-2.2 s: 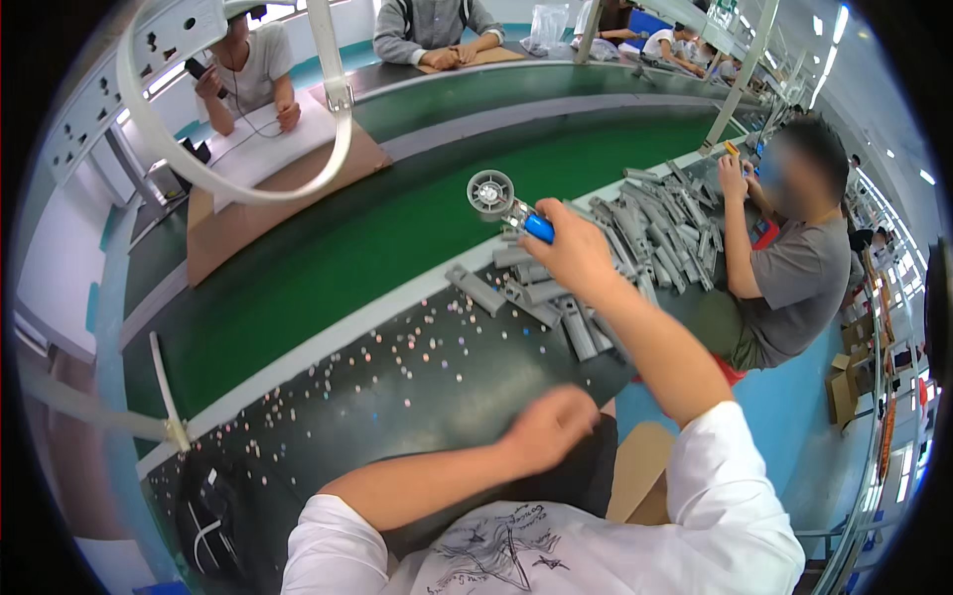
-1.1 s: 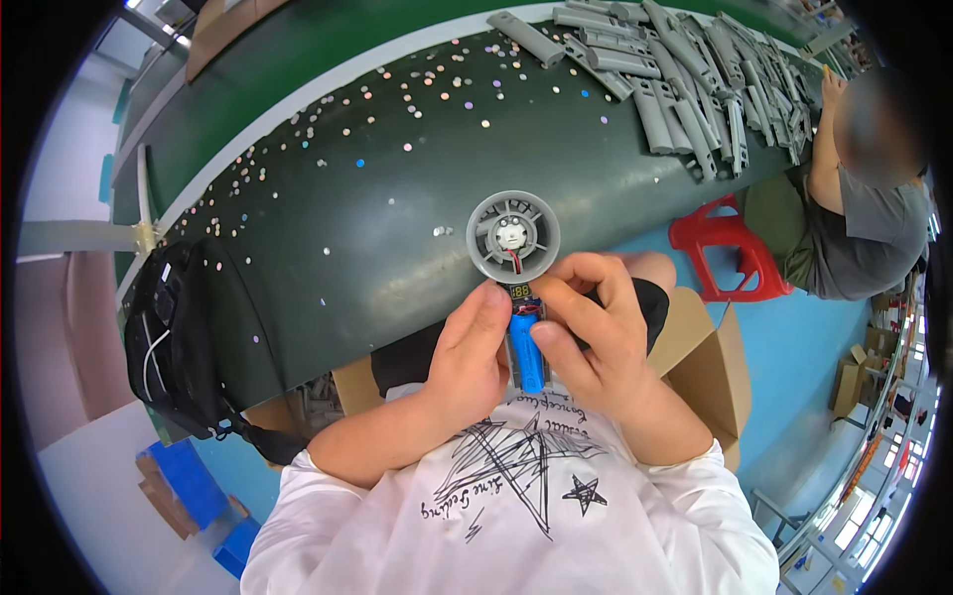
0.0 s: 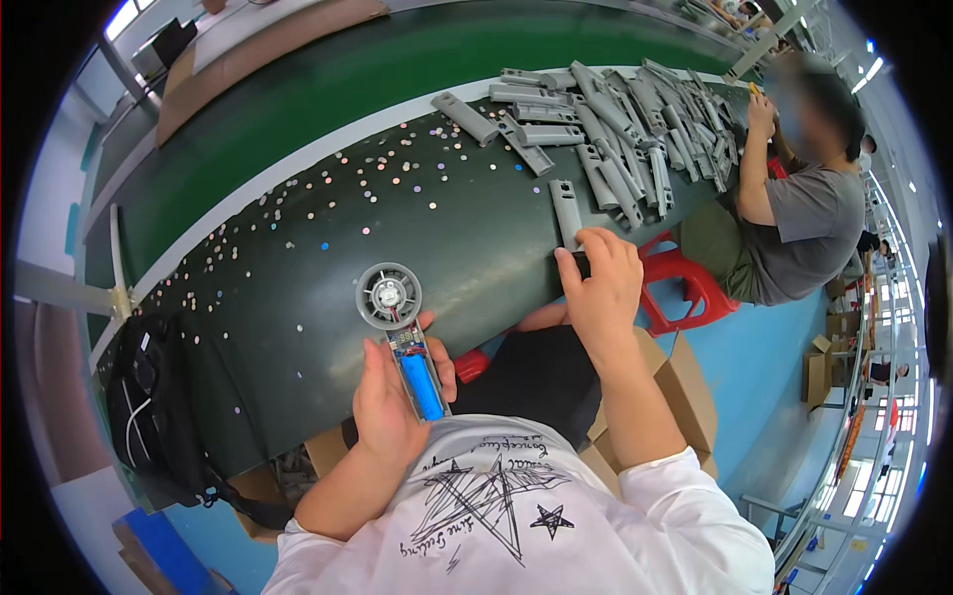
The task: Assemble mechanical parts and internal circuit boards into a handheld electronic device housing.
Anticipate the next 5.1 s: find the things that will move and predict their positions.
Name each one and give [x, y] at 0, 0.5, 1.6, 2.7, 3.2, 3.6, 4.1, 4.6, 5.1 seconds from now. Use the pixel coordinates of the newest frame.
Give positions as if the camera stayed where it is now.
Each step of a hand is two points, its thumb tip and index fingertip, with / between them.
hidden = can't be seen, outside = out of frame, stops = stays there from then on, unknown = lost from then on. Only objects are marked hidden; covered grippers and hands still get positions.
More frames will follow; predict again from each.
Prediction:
gray handheld fan body with blue battery: [402, 333] [426, 315] [437, 317] [433, 374] [441, 379] [447, 362] [488, 346] [500, 344] [366, 45]
gray plastic handle cover: [567, 217] [484, 348] [470, 353] [487, 390] [497, 402] [503, 386] [512, 384] [519, 380] [383, 62]
left hand: [359, 338]/[427, 316] [397, 329]/[433, 297] [417, 341]/[445, 294] [481, 421]/[352, 318] [480, 410]/[365, 335] [478, 412]/[365, 307] [508, 405]/[430, 280] [517, 394]/[448, 275] [487, 224]/[481, 232]
right hand: [567, 254]/[581, 235] [523, 393]/[516, 360] [495, 407]/[489, 374] [511, 431]/[523, 383] [517, 435]/[528, 398] [522, 424]/[523, 384] [549, 381]/[498, 401] [544, 384]/[512, 396] [387, 64]/[385, 81]

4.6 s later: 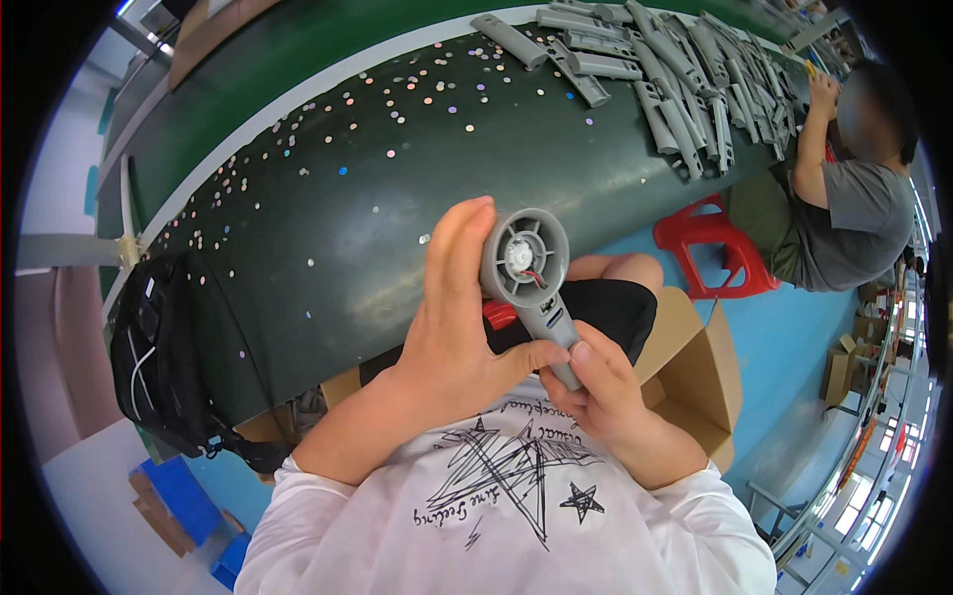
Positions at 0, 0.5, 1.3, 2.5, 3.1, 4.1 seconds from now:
gray handheld fan body with blue battery: [538, 293] outside outside outside outside outside
gray plastic handle cover: [557, 338] outside [251, 1] [251, 1] [235, 4] hidden
left hand: [552, 353]/[484, 206] [531, 157]/[523, 165] [594, 221]/[580, 221] outside [254, 5]/[235, 11] [496, 365]/[498, 351]
right hand: [585, 345]/[546, 355] outside/[417, 2] [333, 72]/[326, 75] [366, 122]/[357, 119] [358, 135]/[348, 129] [352, 136]/[343, 138]

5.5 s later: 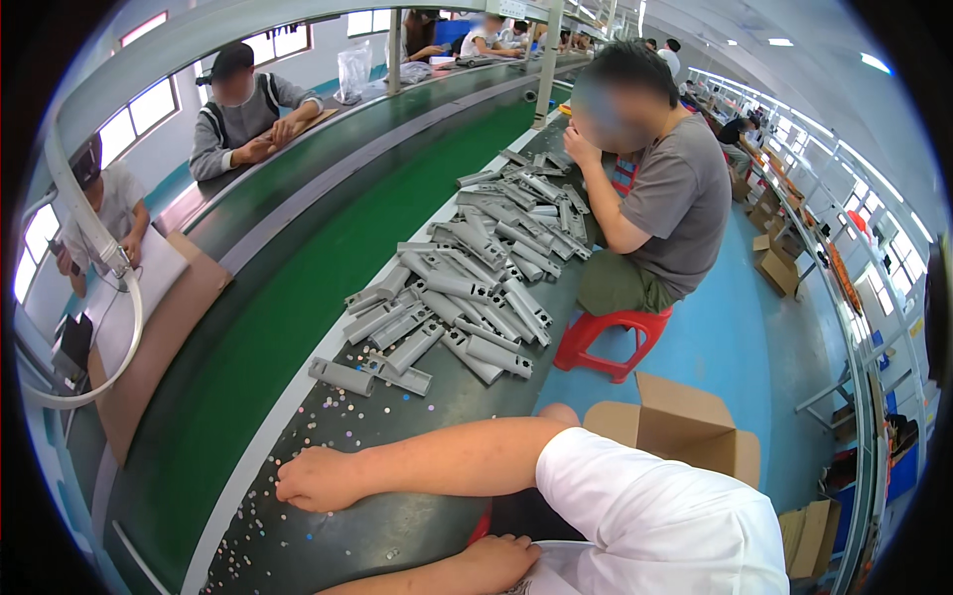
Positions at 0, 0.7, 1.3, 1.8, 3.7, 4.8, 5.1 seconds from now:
right hand: [295, 502]/[293, 501] [284, 473]/[273, 467] [287, 475]/[272, 448] [287, 484]/[271, 452] unknown

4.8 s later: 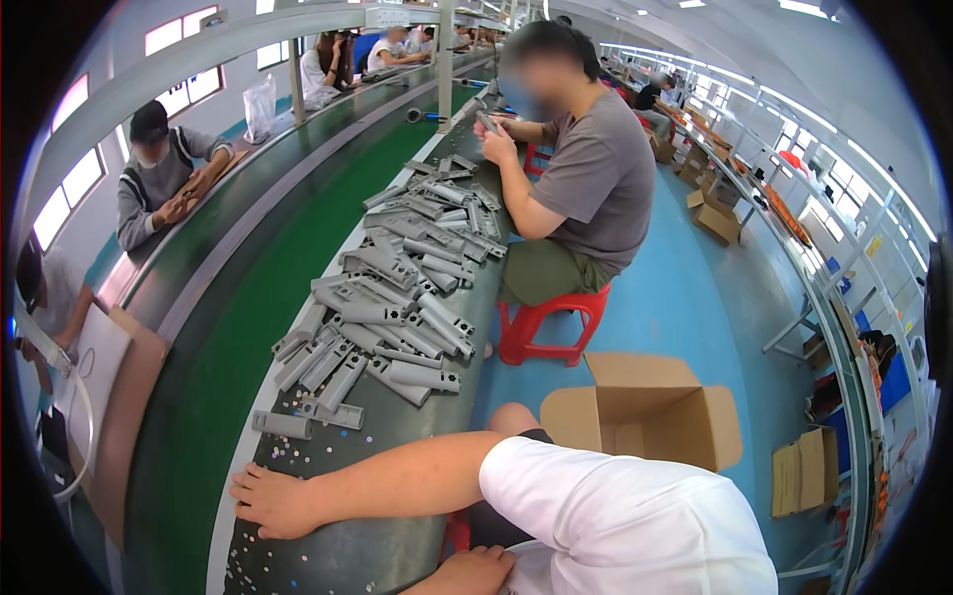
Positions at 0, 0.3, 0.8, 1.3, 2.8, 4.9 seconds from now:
left hand: [499, 582]/[503, 562] [507, 582]/[504, 561] [502, 575]/[508, 561] [505, 575]/[509, 562] outside/[479, 591] [528, 559]/[513, 555]

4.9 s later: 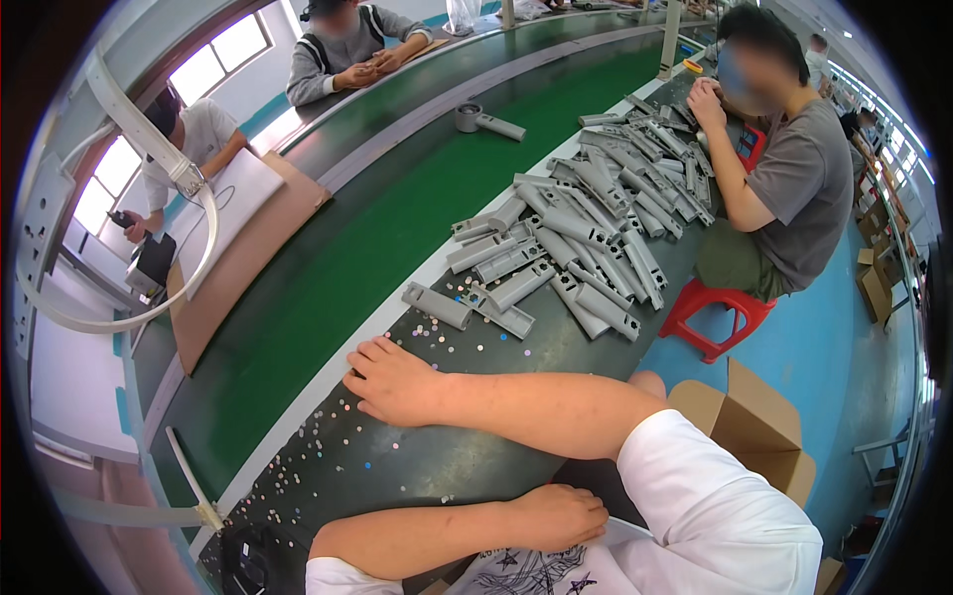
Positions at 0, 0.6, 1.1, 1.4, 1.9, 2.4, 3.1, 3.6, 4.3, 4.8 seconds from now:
gray handheld fan with closed handle: [487, 120] [487, 120] [487, 120] [487, 120] [487, 120] [487, 120] [391, 171] [361, 185] [239, 221] [239, 221]
left hand: [598, 533]/[587, 523] [599, 533]/[586, 522] [600, 532]/[587, 523] [600, 534]/[588, 523] [601, 533]/[589, 523] [602, 531]/[591, 521] [615, 526]/[607, 516] [625, 520]/[618, 511] [624, 514]/[618, 503] [610, 523]/[600, 512]
right hand: [363, 407]/[356, 378] [364, 407]/[355, 377] [367, 406]/[356, 377] [364, 407]/[354, 376] [365, 403]/[353, 374] [371, 368]/[368, 333] [430, 174]/[430, 168] [379, 194]/[394, 189] [320, 362]/[315, 359] [353, 422]/[342, 414]

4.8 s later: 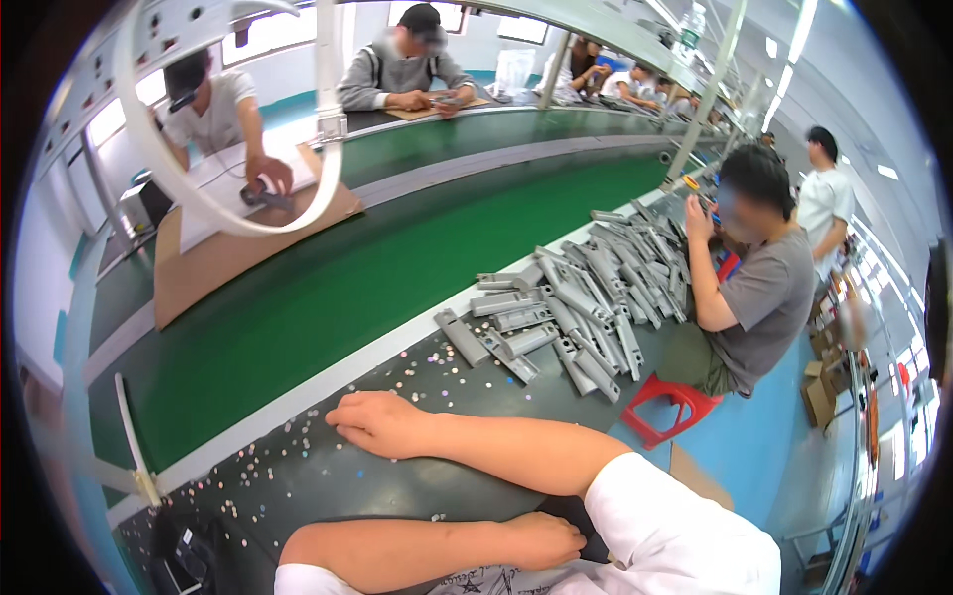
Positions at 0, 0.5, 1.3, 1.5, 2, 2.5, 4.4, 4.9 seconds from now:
left hand: [573, 559]/[563, 550] [556, 564]/[549, 553] stops

